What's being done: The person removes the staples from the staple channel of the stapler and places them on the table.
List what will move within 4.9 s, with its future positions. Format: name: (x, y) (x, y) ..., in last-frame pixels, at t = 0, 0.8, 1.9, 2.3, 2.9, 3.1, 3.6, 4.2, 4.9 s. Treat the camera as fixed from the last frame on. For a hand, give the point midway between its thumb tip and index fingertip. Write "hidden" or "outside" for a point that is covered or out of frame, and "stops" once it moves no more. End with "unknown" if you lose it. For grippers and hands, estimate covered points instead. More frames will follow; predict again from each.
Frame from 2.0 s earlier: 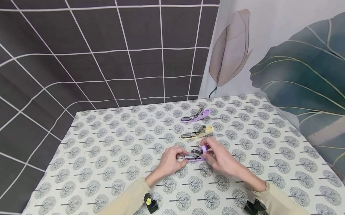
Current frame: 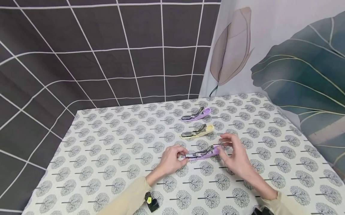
purple stapler: (203, 155) (205, 152) (206, 151) (207, 150) (208, 150) (208, 150) (208, 150) (202, 154) (199, 156)
strip of silver staples: hidden (190, 155) (189, 155) (189, 155) (189, 155) (190, 155) (190, 154) (193, 152) (201, 147)
right hand: (221, 144) (197, 160) (194, 158) (194, 159) (193, 157) (193, 157) (193, 157) (196, 154) (206, 151)

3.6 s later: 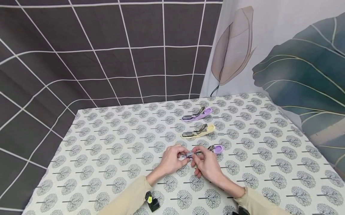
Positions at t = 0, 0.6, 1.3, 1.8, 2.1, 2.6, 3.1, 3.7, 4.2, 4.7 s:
purple stapler: (209, 150) (203, 154) (200, 156) (202, 155) stops
strip of silver staples: (191, 154) (194, 152) (202, 147) (210, 145) (215, 144) (222, 143) (227, 144) (230, 148) (229, 152) (228, 154)
right hand: (194, 156) (197, 154) (207, 151) (214, 147) (220, 145) (227, 145) (233, 145) (235, 149) (234, 153) (234, 154)

